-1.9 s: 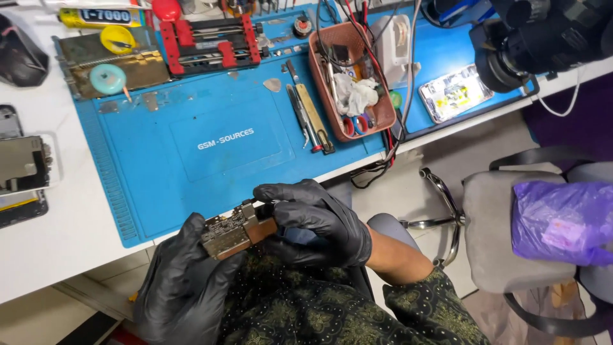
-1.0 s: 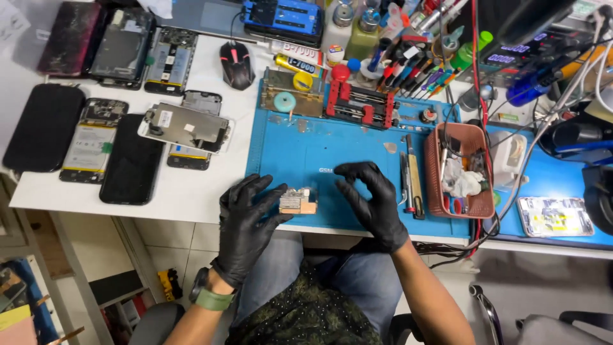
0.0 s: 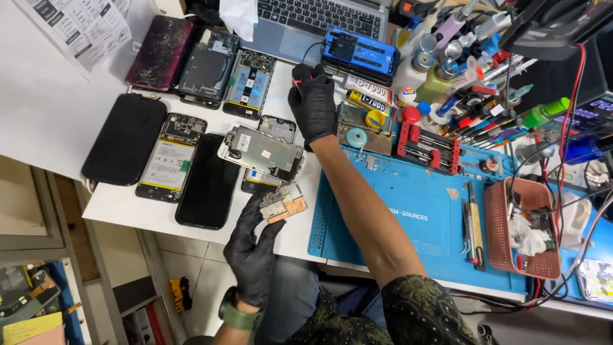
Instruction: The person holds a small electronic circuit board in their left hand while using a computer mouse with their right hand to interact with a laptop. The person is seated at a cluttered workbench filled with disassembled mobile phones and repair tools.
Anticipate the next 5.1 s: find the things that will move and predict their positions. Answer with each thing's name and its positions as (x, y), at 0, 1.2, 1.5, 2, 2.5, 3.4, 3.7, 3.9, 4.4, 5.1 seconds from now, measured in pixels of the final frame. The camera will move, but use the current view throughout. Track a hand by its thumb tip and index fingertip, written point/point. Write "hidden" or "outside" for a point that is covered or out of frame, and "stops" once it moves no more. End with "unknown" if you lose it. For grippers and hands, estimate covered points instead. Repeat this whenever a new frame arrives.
small circuit board with copper patch: (283, 203) (298, 209) (300, 204) (299, 209) (286, 204) stops
left hand: (279, 224)/(259, 207) (289, 222)/(277, 206) (295, 219)/(286, 199) (290, 226)/(280, 209) (286, 225)/(269, 196) (284, 226)/(269, 197) (285, 227)/(269, 198) (286, 227)/(269, 198) (291, 224)/(270, 197) (291, 224)/(270, 198)
right hand: (296, 88)/(296, 65) (294, 85)/(293, 68) (295, 89)/(295, 74) (294, 89)/(293, 69) (296, 95)/(292, 78) stops

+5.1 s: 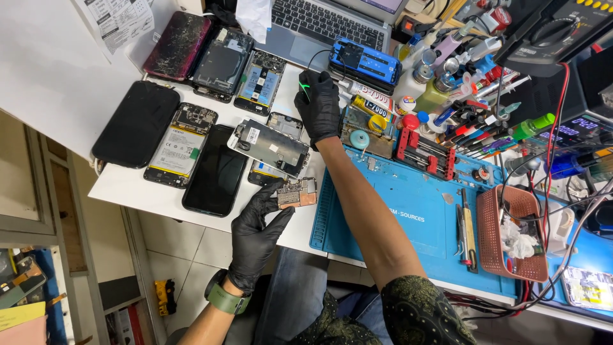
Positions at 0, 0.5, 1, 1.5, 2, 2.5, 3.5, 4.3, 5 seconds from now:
small circuit board with copper patch: (297, 194) (298, 193) (299, 195) (294, 195) (313, 208) (314, 214) (309, 209) stops
left hand: (299, 209)/(280, 182) (292, 211)/(280, 183) (292, 212)/(281, 186) (290, 211)/(277, 186) (299, 220)/(294, 200) (303, 227)/(302, 195) (301, 223)/(297, 191) stops

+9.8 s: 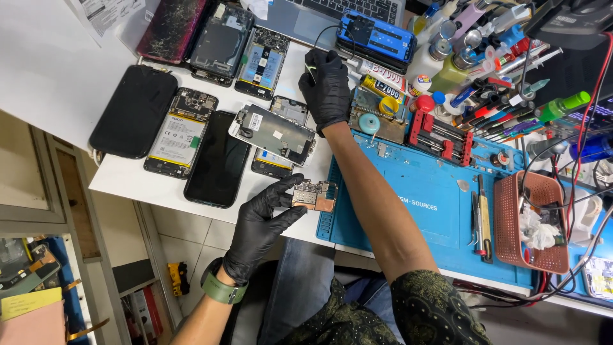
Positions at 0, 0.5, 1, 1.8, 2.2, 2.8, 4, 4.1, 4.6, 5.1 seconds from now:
right hand: (310, 76)/(307, 60) (309, 76)/(308, 60) (308, 76)/(307, 59) (308, 76)/(308, 59) (308, 76)/(308, 60) (308, 75)/(308, 59) (310, 68)/(313, 48) stops

